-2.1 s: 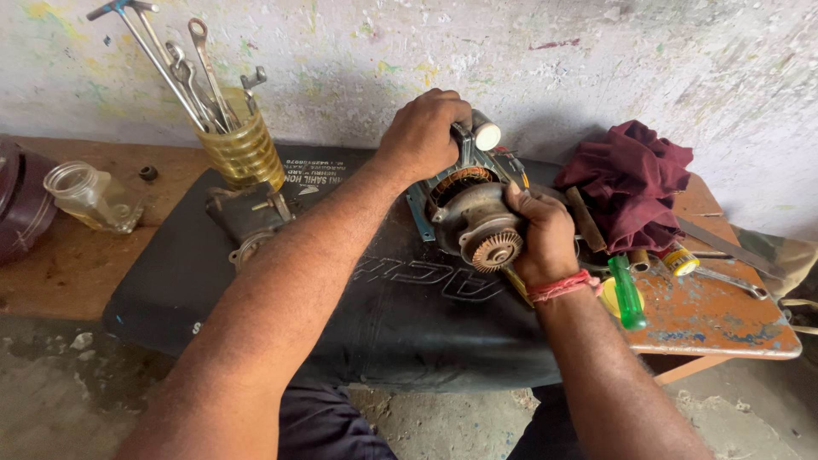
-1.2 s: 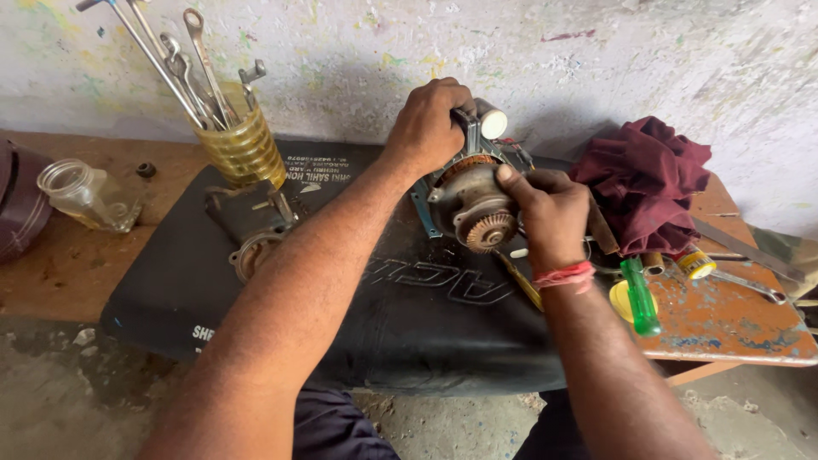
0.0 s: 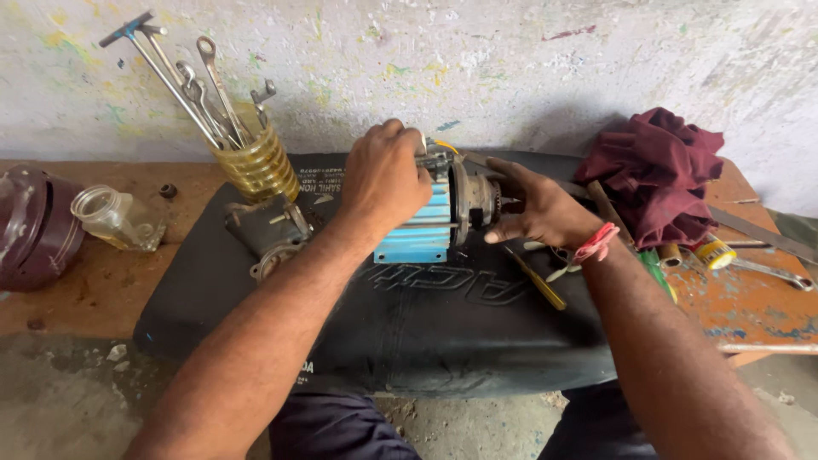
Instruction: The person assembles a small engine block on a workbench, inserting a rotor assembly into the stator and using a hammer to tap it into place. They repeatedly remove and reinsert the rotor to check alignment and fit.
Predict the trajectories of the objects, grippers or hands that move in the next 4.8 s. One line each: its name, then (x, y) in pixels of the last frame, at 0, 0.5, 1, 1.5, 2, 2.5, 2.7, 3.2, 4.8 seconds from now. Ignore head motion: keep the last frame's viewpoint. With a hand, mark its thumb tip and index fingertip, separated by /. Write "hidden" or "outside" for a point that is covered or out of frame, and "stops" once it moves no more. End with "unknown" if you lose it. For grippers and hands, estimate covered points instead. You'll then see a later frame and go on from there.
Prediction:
blue finned motor housing: (419, 211) (418, 200) (421, 200) (424, 189) (426, 188) (405, 221) (408, 219) (413, 216) (425, 190)
rotor assembly with end cover and brass impeller: (476, 201) (473, 198) (472, 195) (471, 194) (471, 194) (471, 231) (474, 228) (474, 221) (476, 195)
left hand: (413, 172)/(412, 153) (409, 179)/(415, 144) (411, 178)/(418, 144) (469, 238)/(426, 139) (467, 227)/(429, 138) (467, 285)/(419, 234) (469, 281)/(420, 226) (473, 273)/(424, 208) (467, 226)/(432, 142)
right hand: (488, 241)/(486, 163) (480, 233)/(479, 177) (474, 230)/(471, 171) (475, 228)/(472, 175) (474, 232)/(478, 168) (491, 276)/(462, 196) (489, 270)/(462, 193) (488, 262)/(469, 189) unknown

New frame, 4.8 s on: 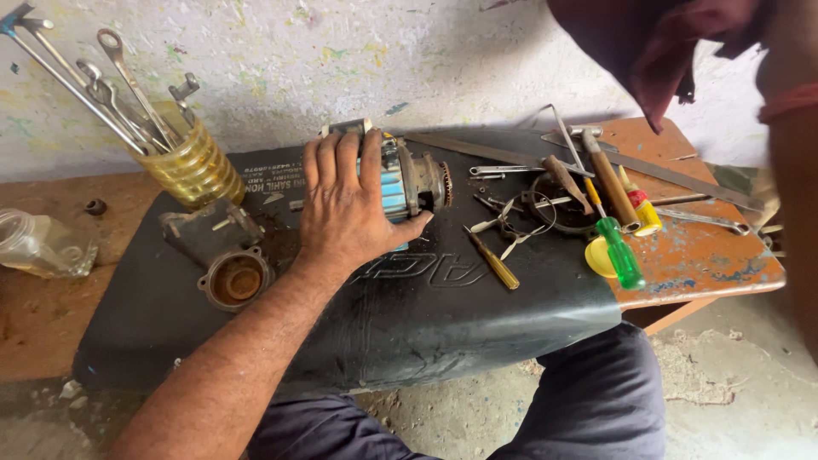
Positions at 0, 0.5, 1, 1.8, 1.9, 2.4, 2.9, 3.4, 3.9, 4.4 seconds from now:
blue finned motor housing: (373, 185) (362, 189) (364, 202) (364, 202) (364, 202) (364, 202) (370, 204) (367, 194) stops
maroon cloth: hidden (674, 273) (381, 132) (99, 219) (112, 231) (68, 267) stops
hammer with wooden handle: (610, 181) (610, 181) (616, 184) (619, 185) (620, 186) (633, 136) (493, 173) (472, 184) (468, 177) (472, 193)
left hand: (423, 217)/(374, 133) (424, 221)/(370, 131) (431, 169)/(372, 65) (92, 239)/(82, 150) (105, 253)/(92, 160) (418, 181)/(370, 109) (427, 181)/(389, 106) (404, 251)/(422, 166) (410, 247)/(418, 174) (409, 242)/(412, 171)

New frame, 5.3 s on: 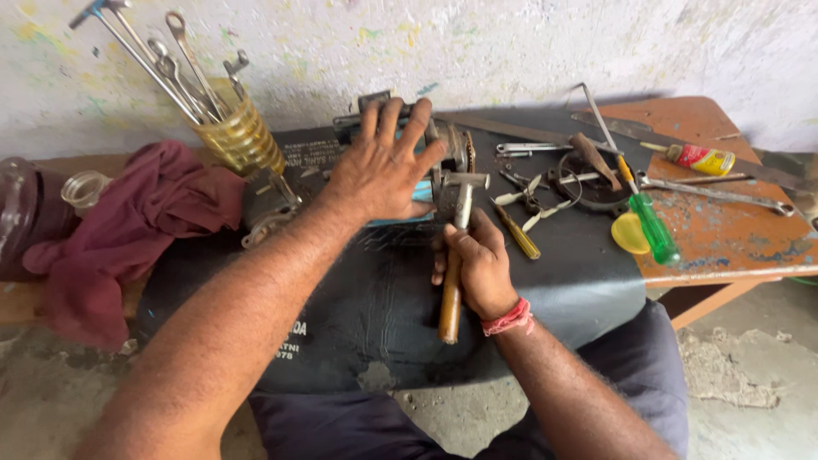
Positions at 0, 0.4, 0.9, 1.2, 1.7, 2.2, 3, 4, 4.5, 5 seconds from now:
blue finned motor housing: (396, 169) (393, 166) (389, 164) (386, 156) (386, 162) (381, 163) (381, 164) (378, 159) (376, 163) (381, 191)
rotor assembly with end cover and brass impeller: (455, 151) (455, 151) (455, 151) (455, 151) (455, 151) (455, 151) (455, 151) (440, 140) (442, 162) (449, 189)
hammer with wooden handle: (456, 256) (453, 254) (455, 255) (451, 251) (460, 264) (437, 257) (447, 257) (464, 244) (491, 241) (531, 199)
left hand: (431, 210)/(437, 139) (431, 207)/(436, 141) (427, 212)/(434, 146) (425, 213)/(437, 142) (426, 209)/(430, 141) (426, 209)/(435, 140) (427, 208)/(432, 139) (446, 155)/(389, 107) (445, 184)/(396, 154) (452, 226)/(407, 219)
right hand: (450, 227)/(450, 225) (447, 225)/(441, 220) (449, 228)/(447, 219) (447, 242)/(446, 224) (469, 240)/(446, 250) (461, 222)/(430, 241) (466, 221)/(436, 238) (479, 219)/(456, 231) (484, 232)/(477, 223) (500, 189)/(504, 178)

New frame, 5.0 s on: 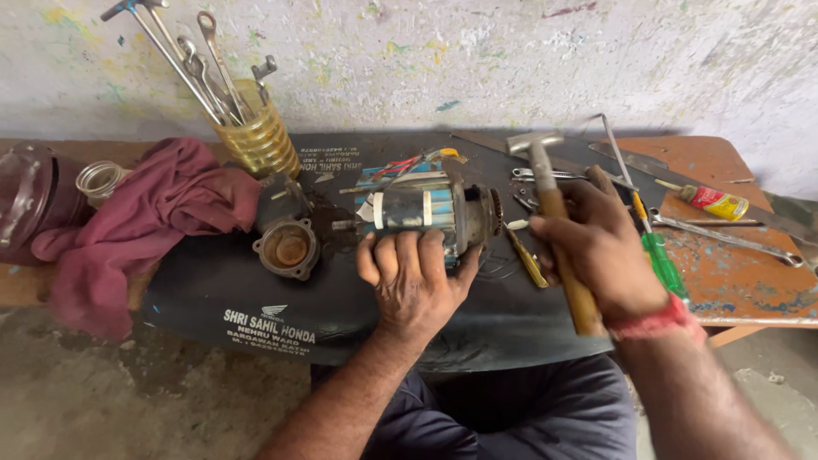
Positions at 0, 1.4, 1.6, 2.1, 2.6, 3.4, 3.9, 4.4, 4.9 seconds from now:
blue finned motor housing: (409, 211) (404, 211) (406, 211) (412, 196) (410, 194) (411, 188) (378, 192) (366, 191) (366, 189)
rotor assembly with end cover and brass impeller: (477, 215) (473, 214) (473, 217) (471, 201) (470, 202) (472, 184) (437, 163) (422, 154) (421, 152)
hammer with wooden handle: (560, 233) (531, 213) (531, 223) (514, 266) (505, 269) (513, 239) (505, 241) (468, 251) (451, 258)
left hand: (477, 251)/(433, 240) (469, 244)/(430, 230) (469, 244)/(429, 229) (469, 224)/(437, 204) (470, 218)/(437, 200) (476, 191)/(426, 160) (423, 153)/(379, 140) (393, 141)/(346, 140) (393, 140)/(347, 134)
right hand: (531, 220)/(533, 209) (526, 231)/(514, 188) (521, 239)/(506, 193) (505, 290)/(516, 235) (494, 296)/(504, 245) (501, 254)/(525, 215) (495, 257)/(518, 215) (460, 268)/(480, 222) (439, 275)/(458, 232)

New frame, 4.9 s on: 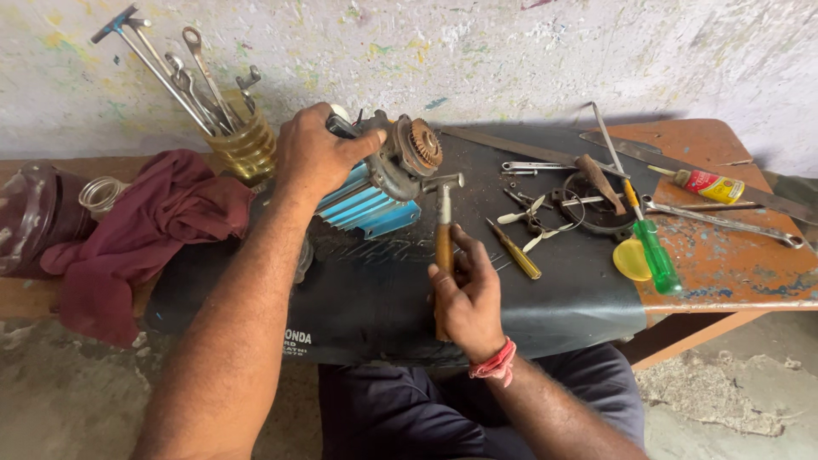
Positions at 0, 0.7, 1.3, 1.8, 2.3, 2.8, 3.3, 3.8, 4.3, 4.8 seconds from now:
blue finned motor housing: (360, 188) (363, 189) (375, 189) (397, 192) (398, 189) (399, 190) (393, 187) stops
rotor assembly with end cover and brass impeller: (412, 149) (412, 152) (430, 158) (456, 178) (462, 178) (462, 182) (458, 180) stops
hammer with wooden handle: (444, 253) (439, 257) (547, 203) (645, 183) (657, 200) stops
left hand: (381, 138)/(336, 135) (380, 137)/(336, 137) (413, 145)/(368, 138) (442, 151)/(409, 134) (439, 151)/(417, 131) (315, 166)/(300, 156) (348, 183)/(347, 171) (347, 182)/(327, 159) stops
right hand: (430, 271)/(449, 227) (430, 273)/(445, 237) (533, 221)/(555, 176) (652, 210)/(634, 184) (504, 212)/(508, 165) (476, 211)/(470, 158) (473, 211)/(467, 159) (474, 201)/(478, 146) stops

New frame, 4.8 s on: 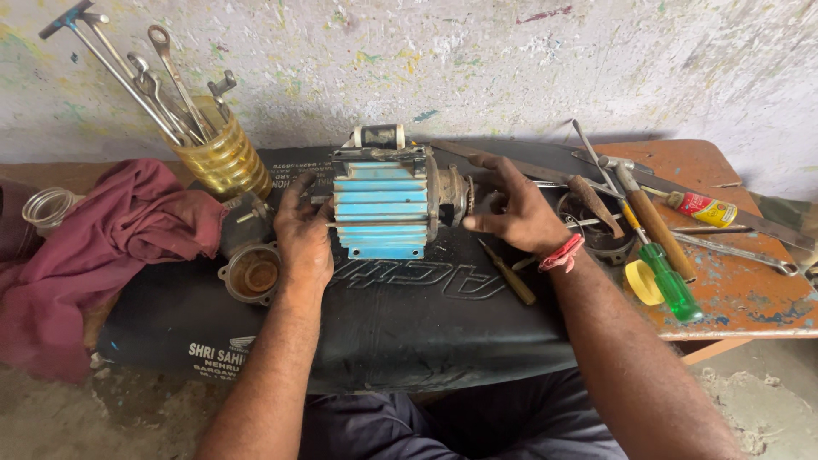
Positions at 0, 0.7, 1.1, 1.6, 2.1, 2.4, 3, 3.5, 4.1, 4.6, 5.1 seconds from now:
blue finned motor housing: (382, 202) (383, 201) (385, 203) (381, 202) (382, 201) (378, 201) (392, 200) (400, 179) (384, 166) stops
rotor assembly with end cover and brass impeller: (452, 194) (453, 192) (454, 192) (452, 192) (453, 194) (449, 194) (456, 195) (415, 228) stops
left hand: (336, 198)/(313, 172) (336, 198)/(314, 172) (338, 199)/(314, 173) (336, 198)/(314, 172) (337, 197)/(315, 173) (321, 193)/(312, 171) (456, 158)/(421, 143) (422, 144)/(398, 157) (380, 246)/(353, 217) (376, 236)/(348, 218) (382, 240)/(357, 226)
right hand: (466, 220)/(476, 160) (470, 205)/(476, 154) (472, 204)/(476, 157) (466, 218)/(472, 158) (467, 220)/(471, 164) (501, 166)/(489, 160) (499, 195)/(472, 175) (485, 203)/(476, 214) (478, 219)/(465, 207) (469, 239)/(449, 209) (465, 242)/(447, 208)

